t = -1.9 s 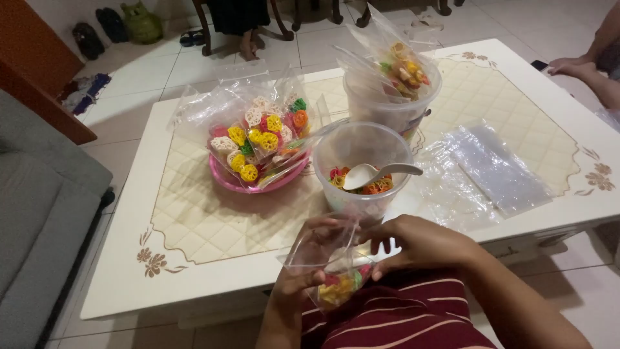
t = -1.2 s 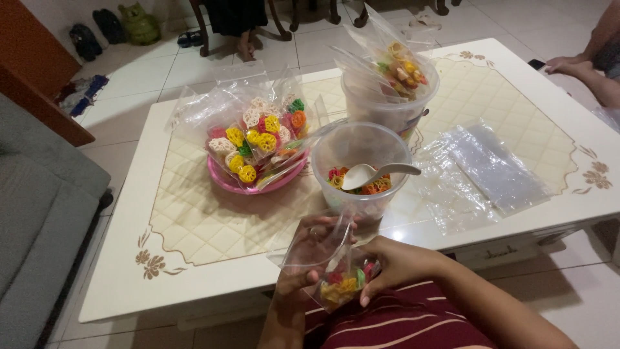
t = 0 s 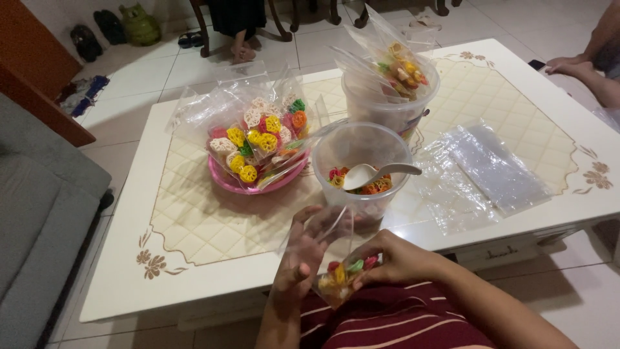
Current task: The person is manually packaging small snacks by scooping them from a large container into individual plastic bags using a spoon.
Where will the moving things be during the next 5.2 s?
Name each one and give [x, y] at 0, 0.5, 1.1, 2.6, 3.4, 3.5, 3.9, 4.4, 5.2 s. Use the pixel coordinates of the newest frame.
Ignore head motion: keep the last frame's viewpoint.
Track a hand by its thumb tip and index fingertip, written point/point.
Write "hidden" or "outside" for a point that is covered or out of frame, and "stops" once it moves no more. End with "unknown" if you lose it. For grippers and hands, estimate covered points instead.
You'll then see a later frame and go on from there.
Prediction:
small clear plastic bag of colorful snacks: [335, 262] [347, 225] [350, 223] [352, 217] [351, 222] [355, 222] stops
left hand: [307, 268]/[320, 209] [359, 257]/[346, 234] [359, 253]/[351, 233] [360, 252]/[357, 241] [364, 259]/[356, 237] [359, 255]/[355, 240] [353, 244]/[357, 237] [355, 246]/[356, 239] [345, 235]/[350, 236]
right hand: [356, 291]/[343, 269] [362, 252]/[352, 229] [361, 264]/[343, 216] [365, 246]/[358, 232] [367, 247]/[357, 226] [367, 249]/[356, 228] [364, 243]/[358, 233] [363, 242]/[357, 223] [368, 238]/[359, 224]

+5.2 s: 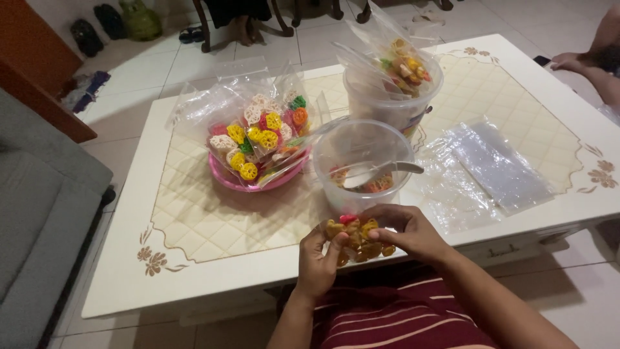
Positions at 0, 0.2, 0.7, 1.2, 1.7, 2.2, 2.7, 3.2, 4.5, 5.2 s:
small clear plastic bag of colorful snacks: [356, 219] [362, 224] [362, 226] [361, 227] [345, 279] [315, 260] [313, 262] [313, 263] [314, 259] [313, 257]
white plastic spoon: [377, 172] [377, 172] [377, 172] [377, 172] [377, 172] [377, 172] [393, 153] [388, 169] [358, 168] [362, 170]
left hand: [345, 233]/[350, 234] [345, 234]/[358, 227] [352, 237]/[352, 235] [345, 234]/[349, 228] [301, 277]/[347, 213] [297, 260]/[297, 212] [299, 261]/[301, 216] [303, 263]/[305, 218] [328, 253]/[315, 215] [328, 250]/[316, 213]
right hand: [368, 236]/[359, 222] [367, 231]/[363, 223] [368, 238]/[361, 219] [366, 235]/[360, 225] [356, 288]/[348, 283] [401, 207]/[405, 195] [417, 156]/[407, 148] [415, 156]/[406, 148] [387, 163]/[380, 157] [392, 156]/[387, 148]

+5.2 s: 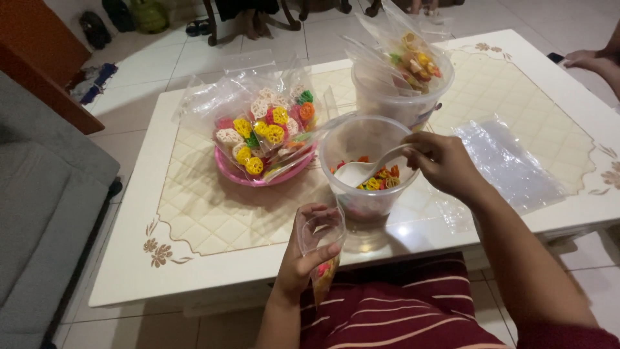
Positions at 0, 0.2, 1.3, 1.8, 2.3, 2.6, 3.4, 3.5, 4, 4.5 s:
small clear plastic bag of colorful snacks: [323, 254] [321, 254] [323, 255] [329, 251] [325, 256] [324, 255] [322, 253] [323, 253] [334, 251] [335, 258]
white plastic spoon: [373, 167] [372, 164] [371, 162] [388, 153] [392, 160] [382, 162] [382, 172] [383, 171] [386, 171] [386, 158]
left hand: [338, 247]/[325, 209] [337, 246]/[325, 208] [339, 249]/[326, 211] [347, 241]/[333, 207] [342, 242]/[327, 208] [339, 242]/[324, 208] [336, 245]/[323, 210] [338, 244]/[323, 209] [353, 237]/[338, 205] [321, 266]/[331, 199]
right hand: [404, 153]/[400, 145] [413, 154]/[408, 147] [394, 160]/[384, 155] [433, 162]/[424, 152] [413, 162]/[404, 157] [398, 159]/[392, 158] [406, 167]/[399, 162] [415, 164]/[407, 158] [436, 176]/[430, 167] [377, 279]/[357, 212]

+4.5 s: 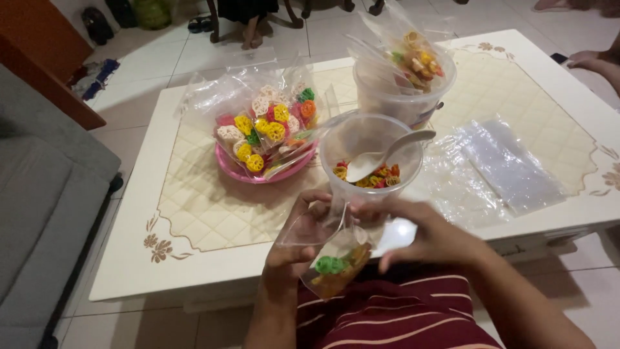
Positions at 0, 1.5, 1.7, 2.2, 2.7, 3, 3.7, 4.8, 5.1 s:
small clear plastic bag of colorful snacks: [331, 254] [370, 210] [364, 210] [363, 215] [361, 211] [365, 222] [372, 228] [372, 235] [376, 248]
left hand: [316, 261]/[328, 196] [372, 239]/[367, 219] [366, 233]/[367, 219] [368, 237]/[365, 219] [365, 236]/[364, 221] [376, 245]/[367, 228] [386, 257]/[375, 242] [374, 244]/[373, 237] [372, 236]/[366, 242]
right hand: [373, 275]/[354, 208] [384, 239]/[377, 229] [384, 236]/[370, 224] [382, 241]/[368, 227] [379, 237]/[370, 227] [374, 238]/[377, 238] [380, 239]/[377, 233] [384, 245]/[374, 233] [383, 248]/[377, 239]

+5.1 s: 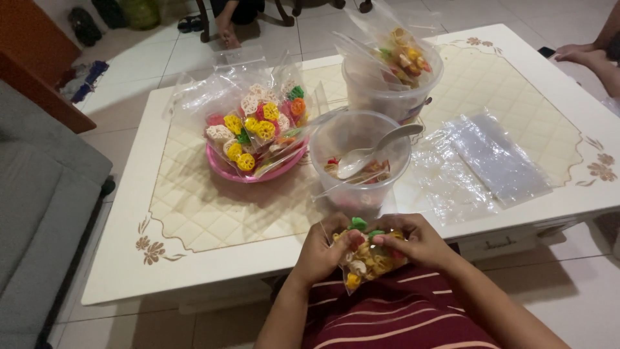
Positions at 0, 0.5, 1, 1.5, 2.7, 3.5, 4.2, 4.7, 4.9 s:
small clear plastic bag of colorful snacks: [366, 242] [372, 249] [365, 249] [358, 218] [354, 209] [360, 211] [354, 215] stops
left hand: [362, 231]/[356, 236] [352, 228]/[354, 221] [347, 222]/[346, 223] [355, 237]/[345, 221] [359, 243]/[360, 234] [356, 235]/[358, 224] [353, 226]/[350, 219] [350, 223]/[348, 227] [348, 222]/[347, 225]
right hand: [373, 242]/[367, 233] [372, 240]/[371, 235] [373, 230]/[363, 227] [371, 257]/[357, 214] [367, 238]/[359, 232] [368, 238]/[356, 224] [361, 237]/[358, 234] [362, 225]/[362, 230] [362, 231]/[362, 233]

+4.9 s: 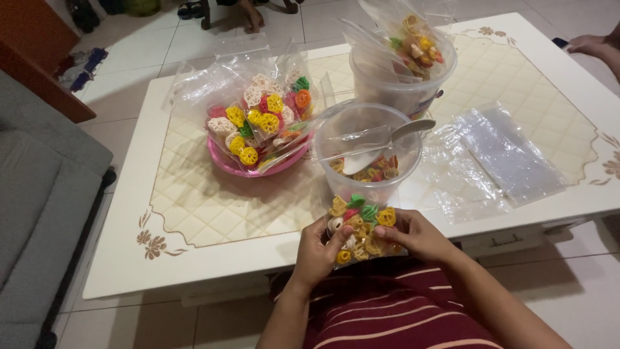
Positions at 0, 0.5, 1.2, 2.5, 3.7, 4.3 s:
small clear plastic bag of colorful snacks: [361, 211] [362, 211] [360, 207] [373, 251] [379, 249] [380, 248]
left hand: [356, 222]/[354, 224] [358, 227]/[356, 219] [372, 244]/[365, 234] [372, 231]/[374, 232] [377, 239]/[377, 238] [378, 242]/[376, 240]
right hand: [369, 231]/[369, 232] [372, 235]/[372, 236] [367, 236]/[370, 244] [381, 231]/[375, 223] [381, 241]/[373, 230] [383, 240]/[376, 234]

